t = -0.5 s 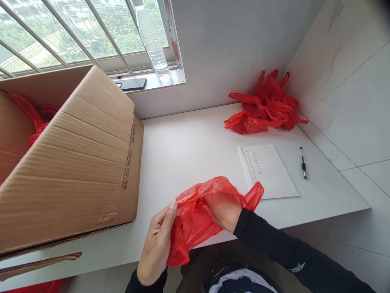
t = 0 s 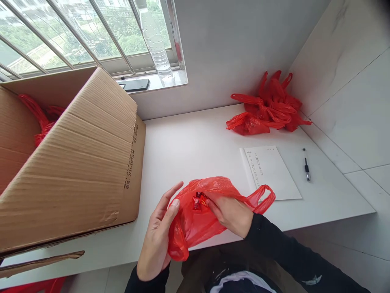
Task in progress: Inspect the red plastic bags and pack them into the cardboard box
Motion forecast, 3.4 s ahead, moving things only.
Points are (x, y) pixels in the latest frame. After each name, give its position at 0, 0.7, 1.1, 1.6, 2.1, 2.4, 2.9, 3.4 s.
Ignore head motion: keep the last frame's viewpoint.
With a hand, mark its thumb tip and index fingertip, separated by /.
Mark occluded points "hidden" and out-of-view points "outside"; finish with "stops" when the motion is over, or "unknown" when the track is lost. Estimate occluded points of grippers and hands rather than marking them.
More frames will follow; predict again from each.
red plastic bag with candies: (201, 212) (211, 206) (192, 224) (197, 240) (190, 237) (185, 236) (198, 228) (196, 224)
left hand: (181, 200)/(181, 183) (175, 223)/(176, 211) (191, 213)/(194, 213) (188, 202)/(193, 196) (176, 196)/(192, 198) (189, 209)/(190, 203) (180, 205)/(183, 205) (179, 205)/(186, 202)
right hand: (210, 200)/(202, 198) (262, 194)/(257, 184) (199, 234)/(185, 234) (209, 215)/(194, 209) (197, 204)/(194, 207) (192, 214)/(190, 208) (191, 199)/(186, 199) (192, 192)/(189, 196)

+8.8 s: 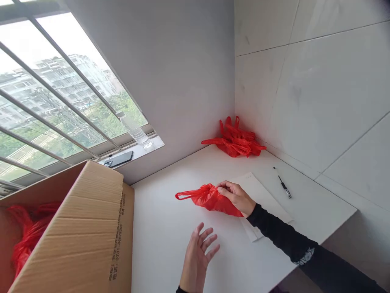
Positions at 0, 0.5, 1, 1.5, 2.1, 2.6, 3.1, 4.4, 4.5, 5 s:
knotted red plastic bag: (214, 199) (209, 254) (218, 272) (220, 272) (221, 272) (221, 264) (220, 257) (207, 246) (207, 245) (207, 236)
left hand: (197, 226)/(204, 222) (195, 245)/(202, 240) (208, 253)/(206, 240) (209, 258)/(210, 245) (208, 254)/(207, 239) (209, 255)/(209, 242) (210, 261)/(208, 239) (200, 254)/(200, 237) (206, 260)/(201, 238) (207, 253)/(210, 247)
right hand: (218, 187)/(216, 189) (216, 237)/(211, 226) (209, 250)/(207, 233) (210, 240)/(209, 233) (212, 250)/(211, 237) (212, 248)/(211, 237) (213, 242)/(210, 229) (215, 244)/(215, 221) (216, 240)/(216, 221) (214, 245)/(213, 244)

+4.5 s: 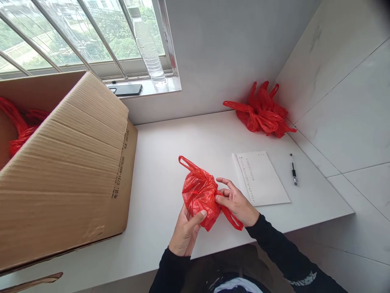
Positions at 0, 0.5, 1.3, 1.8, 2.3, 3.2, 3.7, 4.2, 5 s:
knotted red plastic bag: (201, 197) (202, 190) (203, 193) (204, 194) (206, 196) (208, 208) (209, 211) (210, 215) (213, 223)
left hand: (205, 207)/(200, 190) (203, 203)/(204, 199) (203, 202)/(209, 207) (214, 213)/(208, 199) (215, 220)/(211, 204) (212, 210)/(212, 205) (206, 203)/(207, 200) (200, 200)/(202, 196) (206, 206)/(208, 199)
right hand: (216, 195)/(216, 180) (214, 198)/(211, 197) (211, 208)/(211, 203) (217, 193)/(210, 192) (216, 193)/(215, 193) (215, 192)/(214, 185) (218, 192)/(215, 187) (213, 197)/(208, 192) (218, 191)/(210, 193)

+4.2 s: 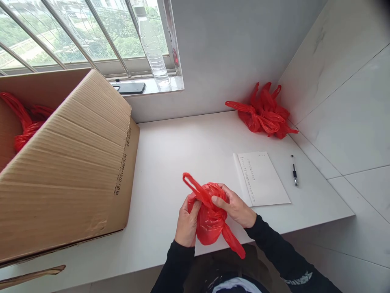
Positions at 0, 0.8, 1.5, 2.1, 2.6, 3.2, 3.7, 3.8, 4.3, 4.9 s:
knotted red plastic bag: (210, 213) (213, 221) (207, 211) (208, 217) (202, 211) (205, 209) (206, 209) (205, 209) (206, 214) (210, 220)
left hand: (201, 198)/(203, 194) (207, 204)/(208, 198) (206, 205)/(204, 196) (200, 202)/(203, 195) (195, 201)/(195, 196) (206, 212)/(203, 196) (195, 202)/(201, 194) (196, 202)/(200, 195) (204, 205)/(204, 198) (201, 201)/(207, 197)
right hand: (214, 195)/(209, 190) (219, 190)/(211, 191) (215, 198)/(211, 188) (214, 196)/(210, 193) (209, 215)/(206, 198) (214, 196)/(211, 190) (214, 197)/(211, 192) (214, 199)/(211, 192) (213, 198)/(210, 194) (218, 193)/(214, 187)

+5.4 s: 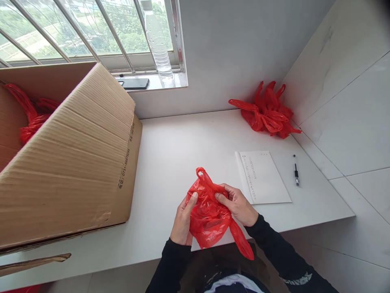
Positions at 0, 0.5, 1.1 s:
knotted red plastic bag: (208, 212) (202, 202) (204, 189)
left hand: (199, 194)/(203, 191) (201, 196)/(196, 189) (191, 184)/(191, 178)
right hand: (217, 193)/(210, 188) (215, 197)/(210, 190) (206, 197)/(205, 182)

